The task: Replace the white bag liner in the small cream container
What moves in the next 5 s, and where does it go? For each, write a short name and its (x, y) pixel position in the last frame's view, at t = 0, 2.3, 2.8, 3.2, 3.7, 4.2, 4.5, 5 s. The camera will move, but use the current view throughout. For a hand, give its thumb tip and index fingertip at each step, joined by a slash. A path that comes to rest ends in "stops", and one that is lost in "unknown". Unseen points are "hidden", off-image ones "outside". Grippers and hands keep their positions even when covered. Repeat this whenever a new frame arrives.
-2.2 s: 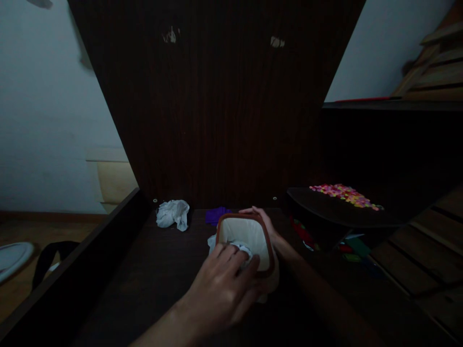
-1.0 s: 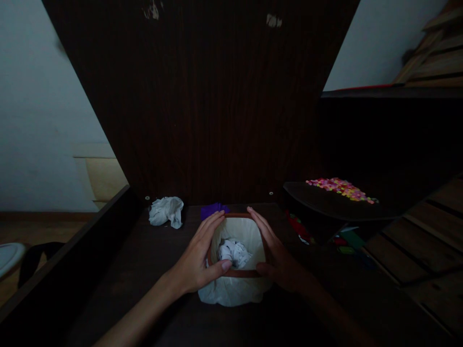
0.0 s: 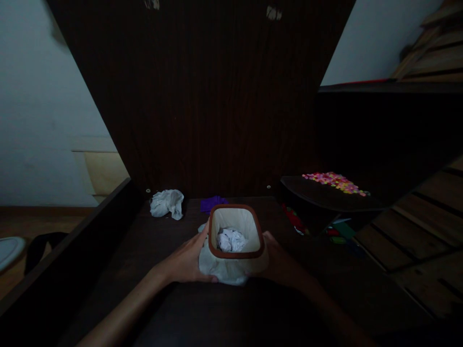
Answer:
small cream container with white bag liner: (234, 249) (253, 224) (255, 207) (252, 202) (253, 201) stops
brown square rim ring: (236, 231) (255, 206) (257, 192) (254, 188) stops
crumpled white paper: (231, 240) (250, 215) (253, 199) (251, 195) (253, 194) (250, 191) hidden hidden
left hand: (216, 283)/(214, 219) (253, 240)/(243, 201) (255, 219)/(246, 189) (252, 213)/(236, 181) (248, 190)/(244, 176) (244, 186)/(241, 174) (236, 186)/(234, 175) (190, 215)/(195, 212)

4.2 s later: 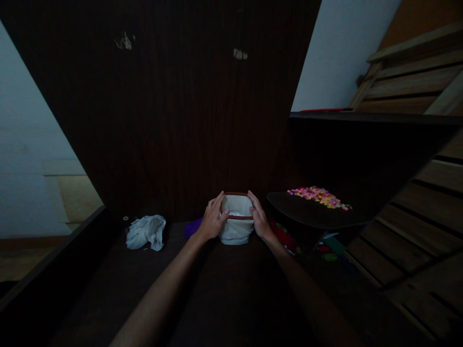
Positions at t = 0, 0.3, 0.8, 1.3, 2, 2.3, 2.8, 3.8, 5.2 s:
left hand: (229, 208)/(226, 195) (220, 209)/(218, 197) (167, 248)/(173, 244) (184, 296)/(193, 269) (182, 305)/(191, 270) stops
right hand: (250, 205)/(244, 193) (254, 202)/(251, 190) (230, 255)/(219, 246) (204, 292)/(198, 268) (206, 293)/(200, 268) (206, 299)/(200, 271) stops

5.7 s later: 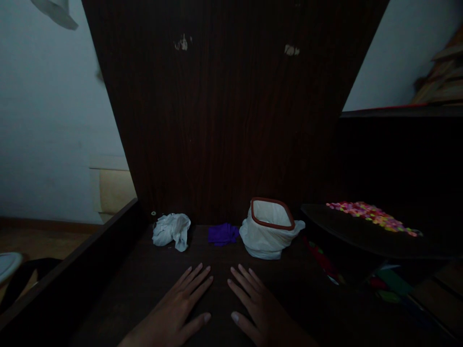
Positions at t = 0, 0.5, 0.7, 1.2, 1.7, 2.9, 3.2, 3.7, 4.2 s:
small cream container with white bag liner: (269, 231) (269, 231) (269, 231) (269, 231) (269, 231) (269, 231) (269, 231) (266, 234) (263, 258)
brown square rim ring: (272, 214) (272, 214) (272, 214) (272, 214) (272, 214) (272, 214) (272, 214) (270, 213) (266, 227)
right hand: (236, 317)/(225, 283) (235, 316)/(225, 283) (235, 318)/(225, 283) (234, 317)/(225, 283) (235, 317)/(225, 283) (252, 266)/(241, 256) (266, 226)/(260, 222) (265, 223)/(260, 227) (269, 242)/(264, 248)

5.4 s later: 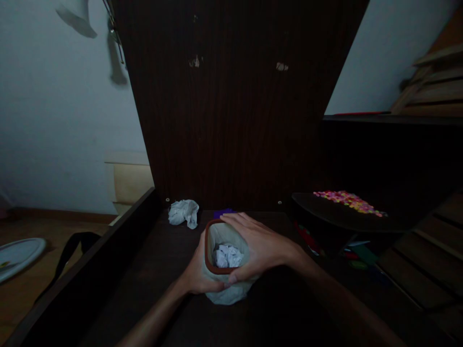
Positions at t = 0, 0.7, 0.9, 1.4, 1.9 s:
brown square rim ring: (228, 247) (227, 246) (228, 236) (284, 226) (285, 283)
right hand: (233, 285)/(219, 218) (230, 281)/(223, 231) (231, 273)/(224, 222) (284, 252)/(274, 209) (296, 320)/(269, 258)

